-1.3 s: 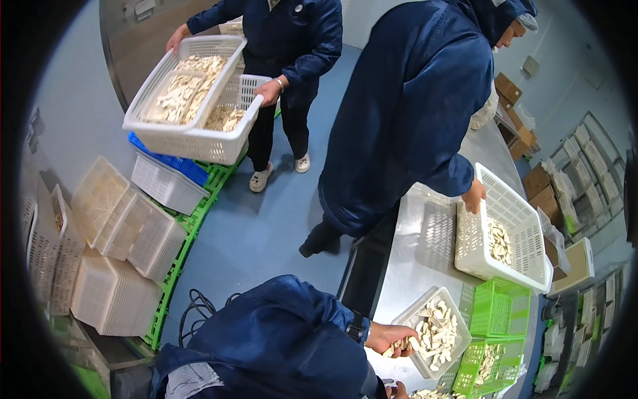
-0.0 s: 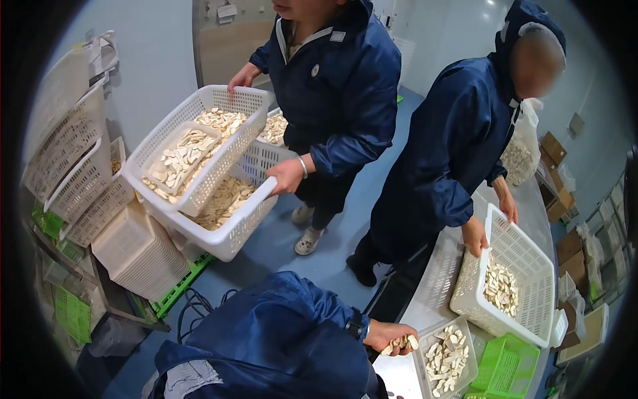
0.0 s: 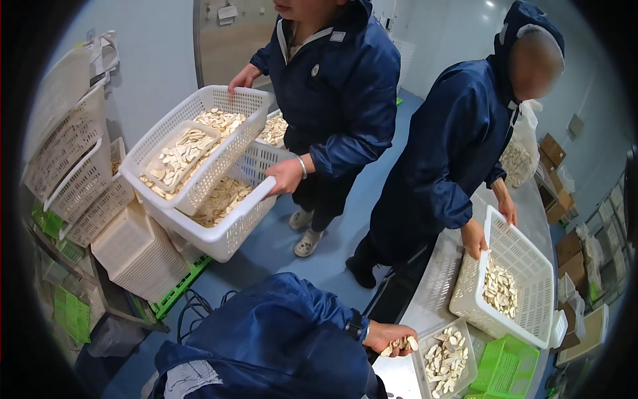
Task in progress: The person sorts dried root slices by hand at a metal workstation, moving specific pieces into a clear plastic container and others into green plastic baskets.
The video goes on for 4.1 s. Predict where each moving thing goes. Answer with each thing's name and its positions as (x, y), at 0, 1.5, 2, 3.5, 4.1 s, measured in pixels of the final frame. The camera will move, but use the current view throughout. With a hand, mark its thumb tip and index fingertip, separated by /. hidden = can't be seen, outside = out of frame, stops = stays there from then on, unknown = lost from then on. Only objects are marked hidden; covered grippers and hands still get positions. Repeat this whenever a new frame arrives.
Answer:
handful of dried root slices: (401, 346) (401, 365) (399, 391) outside outside
left hand: (418, 339)/(413, 347) (421, 362)/(412, 367) (418, 395)/(410, 398) outside outside
right hand: outside/(397, 398) outside outside outside outside

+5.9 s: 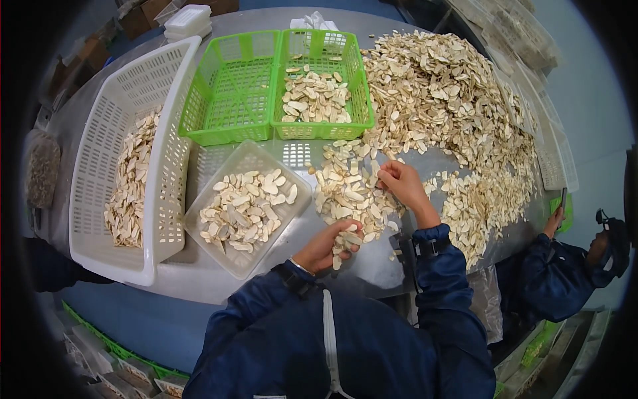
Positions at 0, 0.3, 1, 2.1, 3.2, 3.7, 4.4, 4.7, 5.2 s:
handful of dried root slices: (345, 243) (346, 236) (360, 231) (350, 231) (346, 230) (346, 227) (338, 231) stops
left hand: (348, 221)/(360, 228) (349, 213)/(360, 221) (361, 216)/(370, 213) (357, 227)/(362, 221) (352, 214)/(360, 210) (351, 214)/(359, 210) (347, 214)/(354, 211) stops
right hand: (379, 174)/(380, 175) (373, 201)/(373, 207) (368, 215)/(369, 225) (364, 230)/(363, 227) (476, 17)/(484, 0) (401, 137)/(389, 123) (391, 207)/(393, 192) (360, 233)/(359, 226) (360, 222)/(360, 224)

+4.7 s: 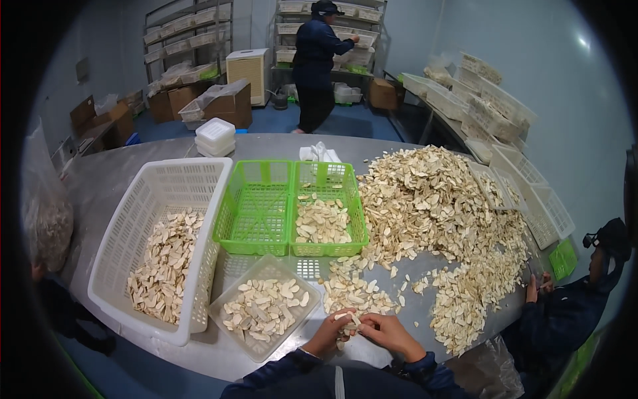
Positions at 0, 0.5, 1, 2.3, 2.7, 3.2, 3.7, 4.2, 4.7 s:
handful of dried root slices: (348, 324) (346, 327) (346, 326) (345, 329) (334, 338) (293, 347) (293, 365) (321, 346) (312, 330)
small dried root slice: hidden hidden hidden hidden hidden (334, 376) (344, 351) (319, 335) (352, 331)
left hand: (350, 315)/(356, 311) (349, 315)/(356, 312) (349, 315)/(353, 321) (347, 309)/(356, 311) (335, 317)/(343, 320) (290, 325)/(299, 329) (288, 346)/(295, 350) (321, 327)/(331, 331) (311, 311)/(318, 314)
right hand: (362, 326)/(361, 322) (362, 319)/(362, 321) (364, 319)/(364, 321) (375, 323)/(373, 326) (377, 327)/(378, 328) (334, 379)/(329, 364) (345, 354)/(344, 350) (321, 337)/(320, 333) (359, 330)/(356, 328)

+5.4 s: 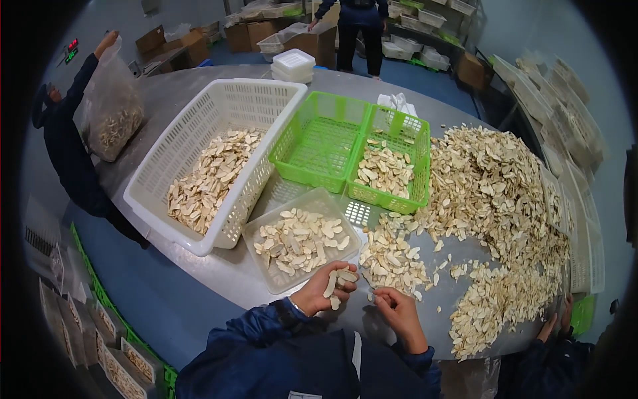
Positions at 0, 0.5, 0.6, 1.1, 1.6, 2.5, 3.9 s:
handful of dried root slices: (338, 283) (333, 266) (328, 256) (310, 237) hidden hidden hidden
left hand: (346, 265)/(351, 269) (338, 245)/(343, 249) (330, 237)/(336, 240) (295, 208)/(307, 210) (180, 174)/(202, 154) (371, 277)/(380, 276) (366, 272)/(378, 273)
right hand: (377, 299)/(376, 294) (381, 299)/(379, 294) (381, 299)/(379, 294) (378, 301)/(378, 295) (411, 281)/(412, 275) (397, 276)/(393, 268) (394, 280)/(392, 277)

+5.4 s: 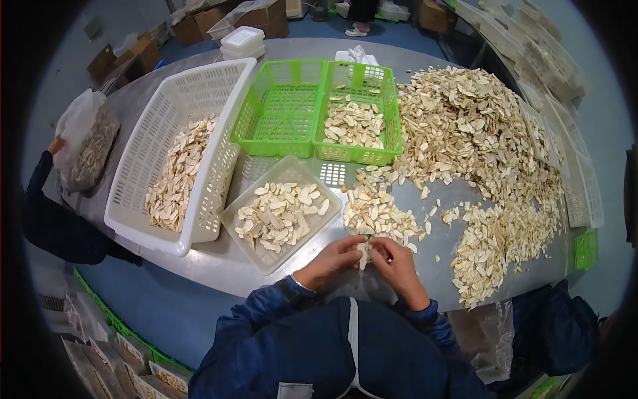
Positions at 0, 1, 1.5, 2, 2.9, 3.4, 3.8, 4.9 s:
small bunch of dried root slices: (362, 254) (357, 257) hidden hidden (351, 262) (353, 258) (333, 255) (334, 256)
left hand: (364, 253)/(370, 244) (363, 257)/(363, 252) (364, 260)/(362, 255) (347, 242)/(353, 245) (358, 252)/(363, 251) (356, 242)/(369, 250) (342, 241)/(348, 240) (353, 240)/(347, 248)
right hand: (372, 252)/(373, 243) (369, 260)/(369, 255) (368, 262)/(370, 258) (391, 234)/(391, 227) (370, 238)/(372, 226) (364, 255)/(367, 246) (360, 262)/(357, 254) (366, 287)/(373, 293)

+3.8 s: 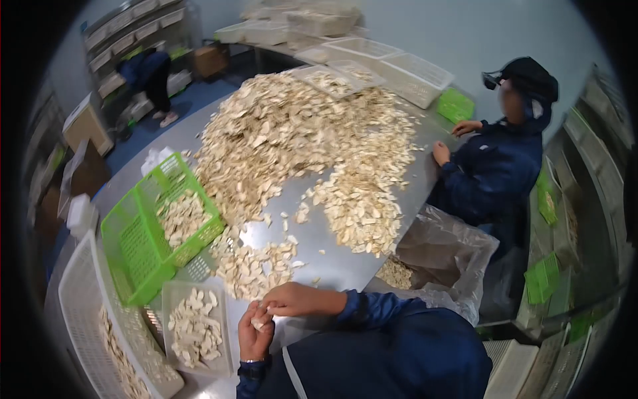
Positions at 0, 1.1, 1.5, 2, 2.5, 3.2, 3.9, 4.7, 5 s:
small bunch of dried root slices: (258, 322) (257, 323) (257, 323) (314, 326) hidden hidden (306, 303) (302, 299) (302, 299)
left hand: (253, 307)/(256, 302) (256, 300)/(258, 309) (251, 303)/(255, 302) (321, 305)/(326, 308) (322, 297)/(329, 297) (305, 284)/(312, 286) (308, 287)/(310, 282) stops
right hand: (273, 311)/(267, 308) (299, 322)/(309, 320) (302, 289)/(303, 286) (301, 273)/(296, 270) (288, 276)/(280, 270) (296, 258)/(288, 256) (313, 238)/(309, 238) (277, 254)/(270, 248) (292, 243)/(283, 240)

